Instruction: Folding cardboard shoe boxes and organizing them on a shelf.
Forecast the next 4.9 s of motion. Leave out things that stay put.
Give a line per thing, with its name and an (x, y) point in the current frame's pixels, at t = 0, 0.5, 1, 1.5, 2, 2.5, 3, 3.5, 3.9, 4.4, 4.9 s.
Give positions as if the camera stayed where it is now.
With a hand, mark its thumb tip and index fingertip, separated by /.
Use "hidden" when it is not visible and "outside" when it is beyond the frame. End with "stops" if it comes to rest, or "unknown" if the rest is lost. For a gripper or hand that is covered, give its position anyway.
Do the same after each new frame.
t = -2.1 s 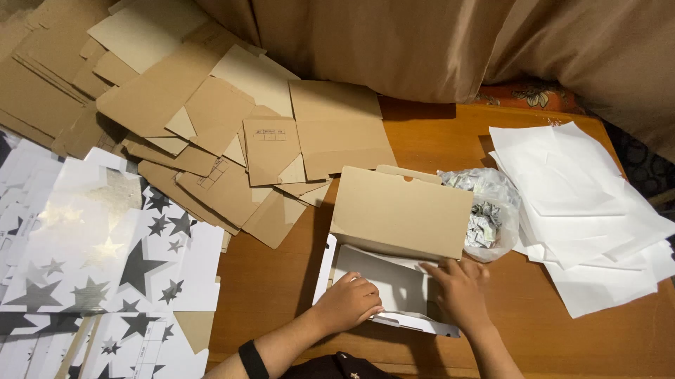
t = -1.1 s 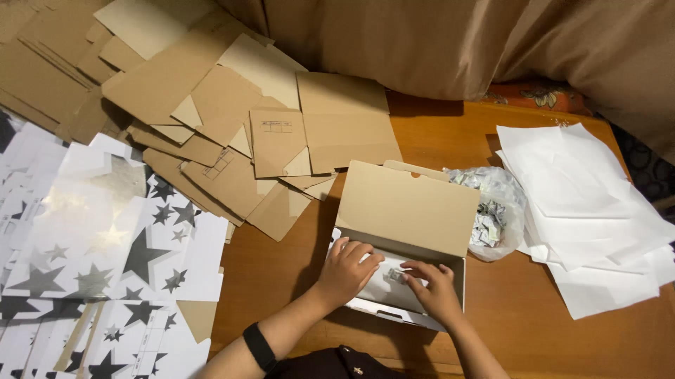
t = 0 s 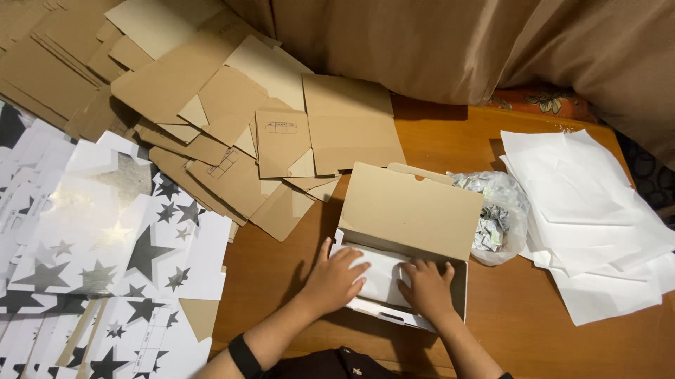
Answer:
white star-patterned shoe box: (403, 258) (400, 265) (394, 281) (376, 266) (369, 262) (379, 260) (377, 258) (380, 258) (370, 259) stops
left hand: (364, 282)/(367, 265) (351, 251)/(338, 219) (347, 252)/(329, 215) (337, 308)/(337, 295) (345, 306)/(353, 299) (325, 279)/(329, 265) (320, 251)/(320, 228) (304, 246)/(295, 215) (342, 283)/(305, 232) (335, 283)/(321, 255) (327, 283)/(322, 260)
right hand: (401, 284)/(403, 267) (452, 248)/(485, 233) (494, 280)/(498, 258) (435, 294)/(445, 283) (402, 310)/(411, 274) (451, 249)/(468, 233) (427, 271)/(440, 246) (479, 294)/(488, 275) (395, 310)/(416, 277) (393, 305)/(402, 283) (395, 307)/(399, 288)

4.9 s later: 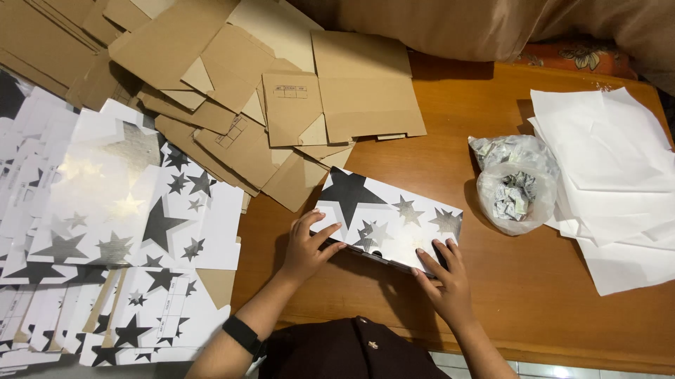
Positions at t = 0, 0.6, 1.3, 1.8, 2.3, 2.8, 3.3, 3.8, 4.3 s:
white star-patterned shoe box: (388, 221) (388, 216) (384, 206) (385, 204) (385, 203) (387, 204) (380, 199) (385, 220) (383, 227)
left hand: (345, 247)/(339, 225) (338, 245)/(339, 226) (337, 241)/(339, 229) (338, 239)/(340, 226) (337, 235)/(340, 222) (338, 236)/(343, 223) (336, 231)/(339, 219) (351, 235)/(338, 220) (348, 221)/(340, 197)
right hand: (415, 272)/(419, 253) (416, 266)/(417, 245) (392, 250)/(390, 242) (386, 249)/(387, 239) (386, 246)/(385, 239) (389, 237)/(394, 226) (424, 188)/(439, 163) (430, 207)/(446, 208) (430, 237)/(444, 244)

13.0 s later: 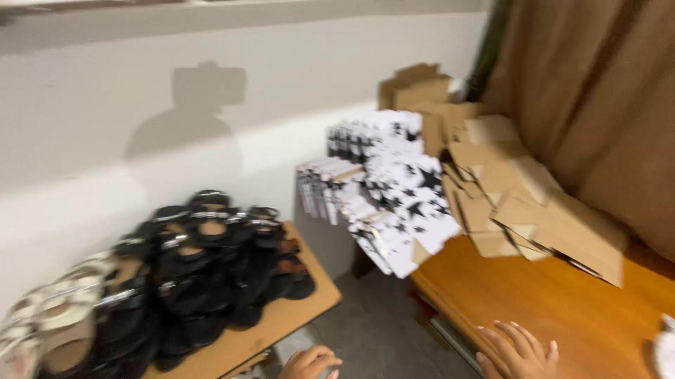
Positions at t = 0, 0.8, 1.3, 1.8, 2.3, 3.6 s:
white star-patterned shoe box: (409, 219) (409, 219) (429, 203) (428, 205) (433, 207) (499, 269)
right hand: (478, 358)/(485, 330) (517, 313)/(527, 293) (548, 266)/(550, 256) (551, 260)/(552, 246) (527, 271)/(533, 253) (594, 372)/(585, 371)

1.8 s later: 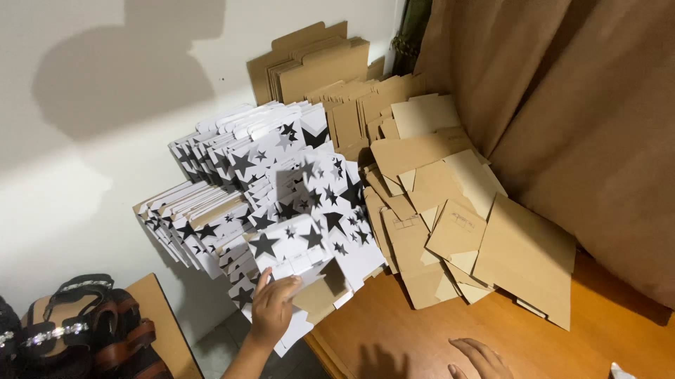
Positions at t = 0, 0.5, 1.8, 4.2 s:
white star-patterned shoe box: (311, 258) (311, 273) outside outside
left hand: (288, 287)/(294, 281) (228, 245)/(227, 243) (356, 247)/(367, 235) (378, 273)/(375, 294)
right hand: (450, 366)/(453, 341) outside/(427, 366) outside outside

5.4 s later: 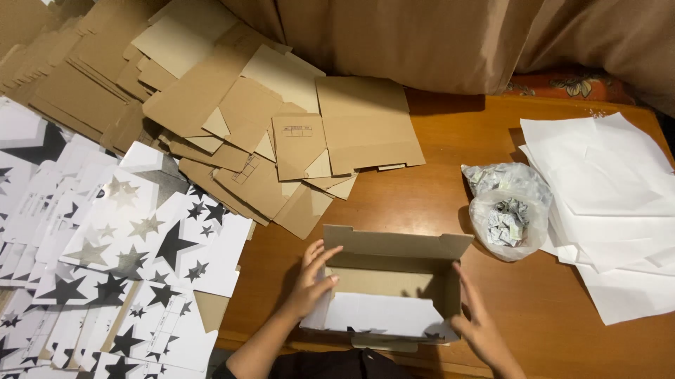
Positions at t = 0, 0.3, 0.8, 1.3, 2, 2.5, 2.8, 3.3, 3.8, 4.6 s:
white star-patterned shoe box: (388, 290) (398, 289) (391, 301) (392, 324) (386, 322) (381, 325) (376, 329) (373, 337) (379, 332) (378, 323)
left hand: (331, 274)/(335, 247) (328, 271)/(333, 237) (312, 278)/(321, 231) (311, 290)/(327, 286) (321, 319)/(317, 313) (370, 347)/(368, 298) (370, 368)/(386, 310) (373, 336)/(374, 302) (333, 332)/(323, 286) (341, 334)/(325, 284)
right hand: (454, 318)/(459, 264) (495, 345)/(479, 287) (475, 344)/(447, 309) (456, 367)/(453, 336) (480, 336)/(469, 307) (451, 335)/(442, 311) (446, 331)/(437, 309) (423, 346)/(414, 315) (438, 353)/(420, 325) (457, 338)/(433, 308)

